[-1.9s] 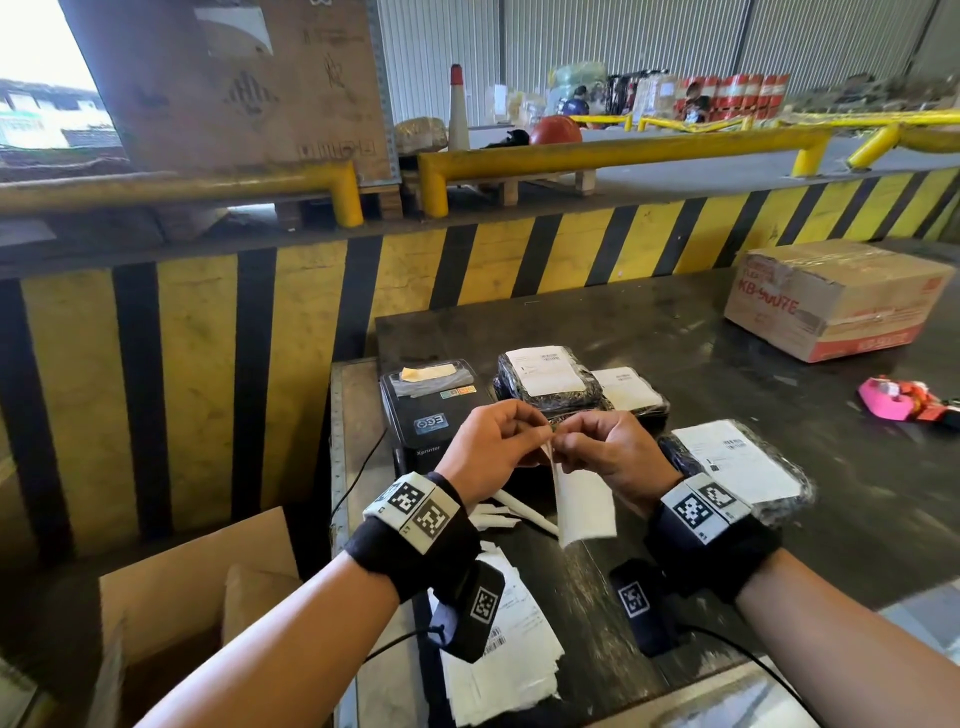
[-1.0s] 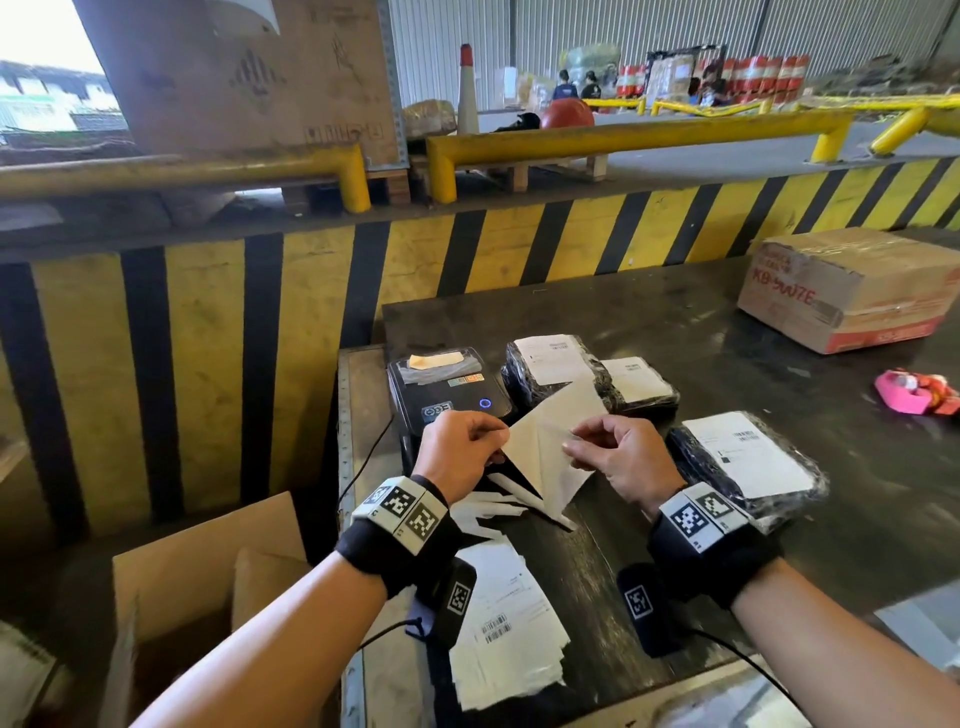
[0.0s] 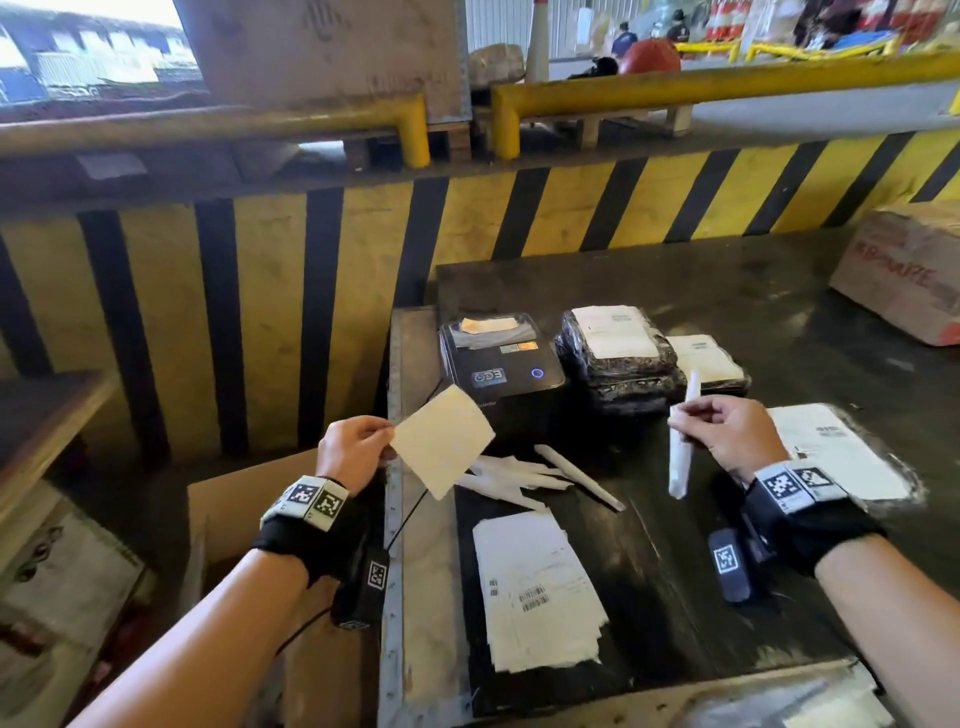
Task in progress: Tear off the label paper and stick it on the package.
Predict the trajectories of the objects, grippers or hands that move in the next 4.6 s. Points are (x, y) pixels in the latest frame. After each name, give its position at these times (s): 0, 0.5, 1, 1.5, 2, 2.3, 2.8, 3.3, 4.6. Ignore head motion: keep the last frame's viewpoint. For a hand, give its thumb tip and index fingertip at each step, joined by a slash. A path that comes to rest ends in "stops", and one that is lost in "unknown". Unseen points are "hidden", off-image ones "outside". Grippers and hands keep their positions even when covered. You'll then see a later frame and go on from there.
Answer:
white shipping label: (442, 440) (462, 475) (530, 431) (688, 433) (869, 416) (942, 370) (898, 381) (869, 424) (837, 443)
curling white backing paper: (682, 438) (607, 509) (573, 487) stops
left hand: (388, 429)/(394, 428) (437, 419)/(447, 419) (499, 365)/(508, 383) (648, 359)/(657, 380) (799, 376)/(808, 366) (874, 337)/(875, 327) (827, 380)/(832, 372) (810, 419)/(804, 405) (781, 441)/(772, 428)
right hand: (667, 419)/(675, 417) (583, 476)/(582, 472) (559, 431)/(563, 427) (735, 416)/(730, 408) (913, 373)/(934, 331) outside/(954, 370) (908, 375)/(912, 363) (881, 419)/(879, 410) (857, 449)/(851, 430)

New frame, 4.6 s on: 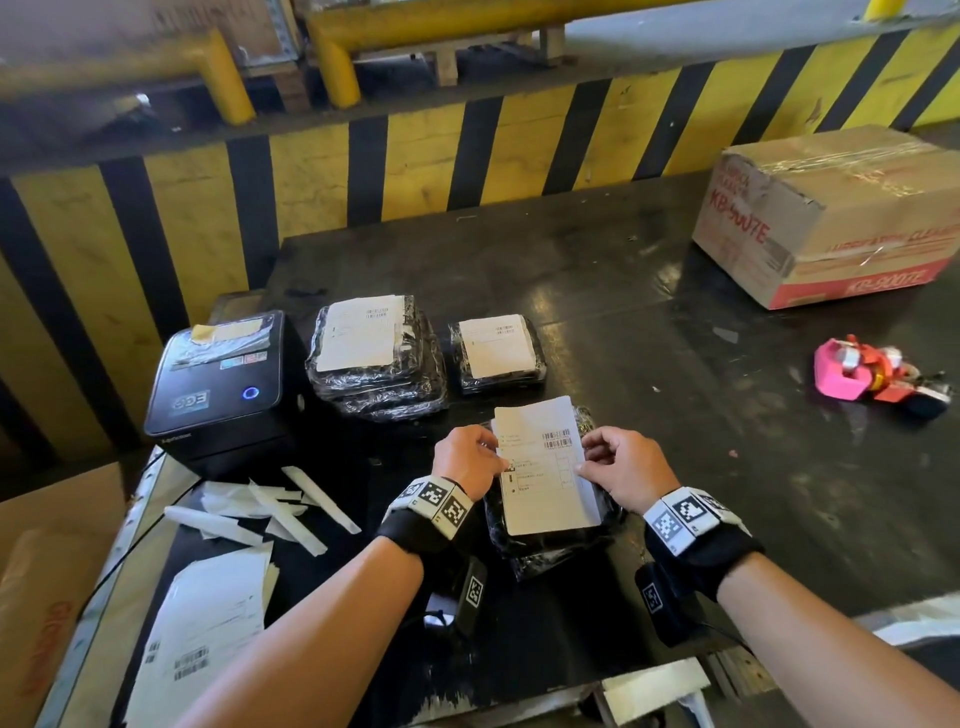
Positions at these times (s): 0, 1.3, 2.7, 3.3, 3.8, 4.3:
left hand: (503, 460)/(497, 445) (534, 516)/(530, 461) (505, 537)/(523, 489) (514, 521)/(517, 465) (515, 519)/(510, 438) (516, 526)/(510, 439)
right hand: (574, 468)/(579, 444) (533, 421)/(521, 403) (566, 454)/(545, 434) (560, 456)/(547, 440) (551, 457)/(550, 444) (569, 486)/(559, 463)

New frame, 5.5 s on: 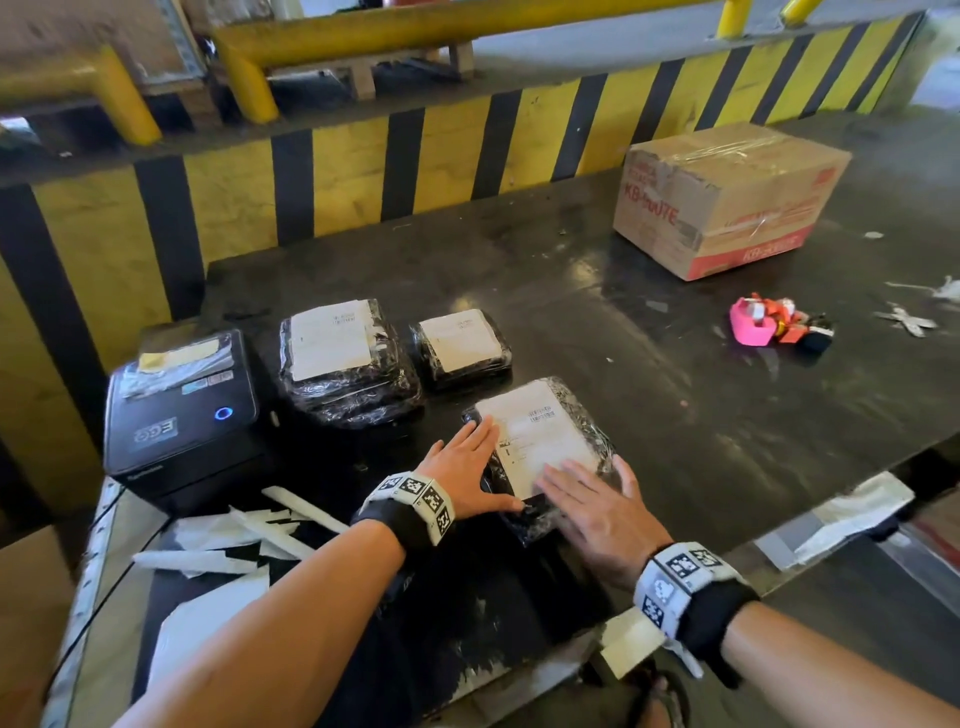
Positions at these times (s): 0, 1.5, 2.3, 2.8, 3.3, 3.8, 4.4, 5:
white shipping label: (537, 435) (515, 440) (470, 307) (457, 324) (461, 322) (453, 326) stops
black plastic-wrapped package: (538, 444) (525, 447) (475, 313) (464, 330) (463, 328) (456, 335) stops
white shipping label: (207, 630) (207, 630) (207, 630) (207, 630) (207, 630) (207, 630) (207, 630) (242, 636)
left hand: (523, 504)/(497, 421) (464, 580)/(428, 515) (431, 467)/(399, 436) (438, 474)/(403, 442) (408, 451)/(385, 444) (234, 545)/(227, 529) (179, 690)/(182, 630) (164, 638)/(158, 566)
right hand: (557, 516)/(543, 488) (534, 442)/(557, 395) (487, 299)/(508, 289) (478, 318)/(492, 308) (470, 322)/(488, 291) (270, 460)/(289, 411) (253, 642)/(277, 647) (236, 606)/(237, 610)

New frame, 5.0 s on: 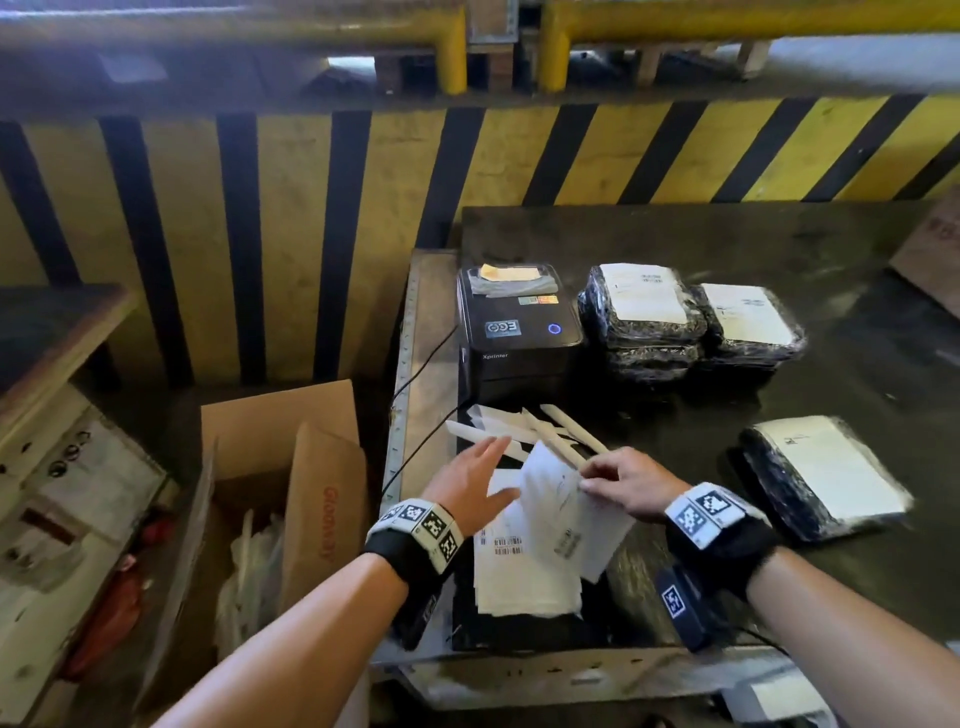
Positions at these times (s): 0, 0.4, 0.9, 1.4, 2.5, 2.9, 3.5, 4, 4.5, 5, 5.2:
white shipping label: (573, 510) (571, 447) (559, 429) (564, 393) (545, 403) (595, 418) (567, 389) (551, 347) (432, 365) (418, 429) (443, 416)
curling white backing paper: (573, 510) (568, 446) (555, 427) (558, 392) (541, 401) (593, 418) (576, 395) (593, 372) (615, 377) (583, 428) (573, 436)
left hand: (519, 486)/(508, 431) (542, 399)/(547, 403) (567, 367)/(582, 352) (549, 329)/(556, 327) (551, 314)/(559, 299) (609, 311)/(601, 326) (542, 292)/(548, 296) (498, 312)/(505, 308) (351, 347)/(353, 345) (390, 362)/(396, 363) (391, 364)/(400, 358)
right hand: (578, 484)/(573, 488) (589, 409)/(578, 388) (583, 413)/(577, 401) (637, 364)/(628, 375) (624, 359)/(617, 366) (596, 326)/(589, 333) (574, 308)/(575, 303) (612, 342)/(612, 326) (687, 368)/(687, 359) (585, 408)/(579, 399) (573, 419)/(570, 412)

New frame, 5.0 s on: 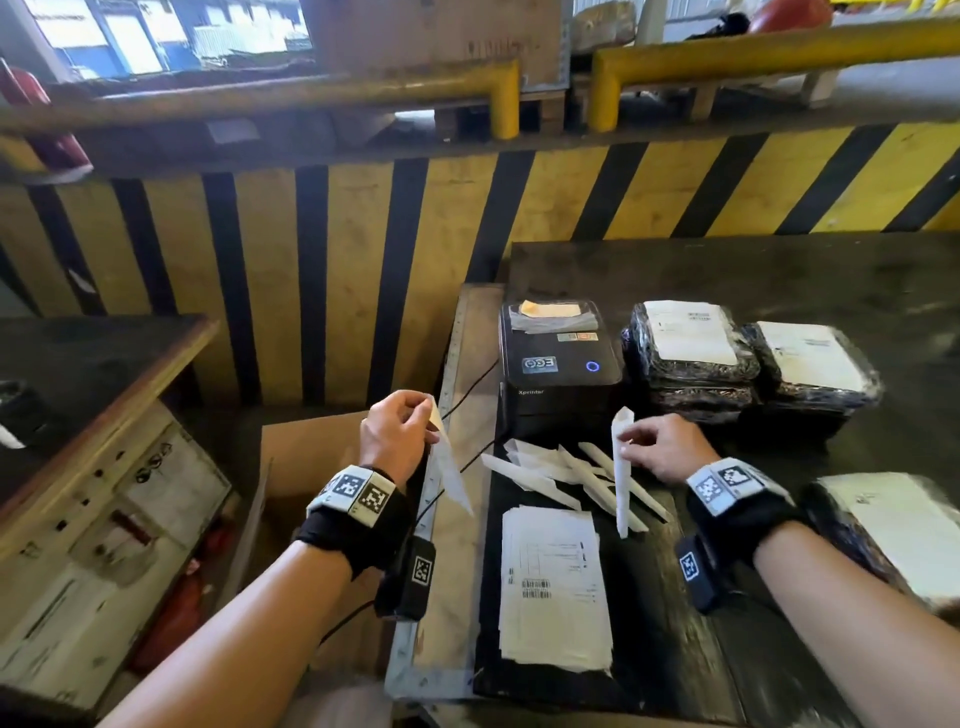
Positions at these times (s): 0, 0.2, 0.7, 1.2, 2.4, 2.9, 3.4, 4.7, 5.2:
white shipping label: (449, 462) (473, 449) (507, 412) (666, 414) outside outside outside outside outside
left hand: (424, 396)/(430, 396) (425, 398)/(434, 392) (496, 335)/(500, 340) (644, 313)/(655, 319) outside/(953, 420) (892, 495)/(883, 469) (870, 514)/(852, 491) (859, 514)/(830, 483) (911, 580)/(881, 525)
right hand: (620, 450)/(615, 440) (609, 460)/(606, 453) (536, 401)/(541, 394) (671, 388)/(669, 380) outside outside (959, 521)/(944, 498) (934, 530)/(951, 511) (869, 493)/(833, 474)

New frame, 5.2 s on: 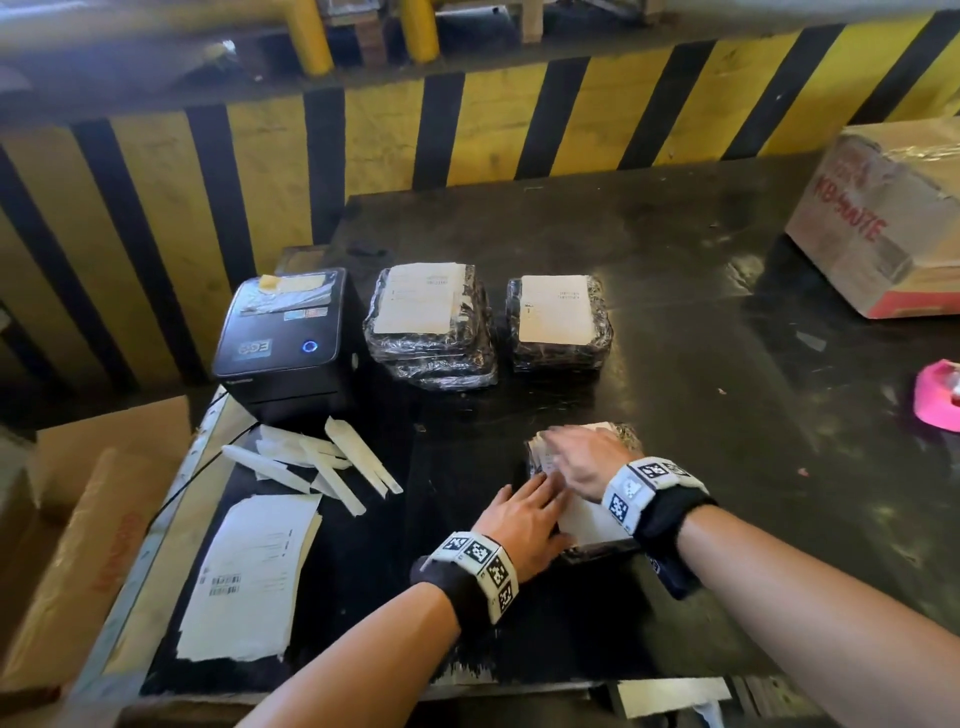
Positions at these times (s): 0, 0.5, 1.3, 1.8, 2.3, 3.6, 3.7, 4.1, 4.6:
left hand: (570, 533)/(568, 480) (571, 532)/(568, 482) (570, 536)/(568, 480) (558, 558)/(562, 499) (560, 570)/(563, 499) (558, 567)/(554, 474) (558, 566)/(554, 473) (552, 562)/(554, 474) (543, 564)/(554, 476)
right hand: (555, 452)/(542, 433) (537, 443)/(534, 442) (592, 434)/(602, 429) (582, 473)/(585, 444) (596, 482)/(594, 452) (605, 505)/(612, 477) (575, 530)/(579, 492) (612, 529)/(619, 494) (598, 574)/(621, 530)

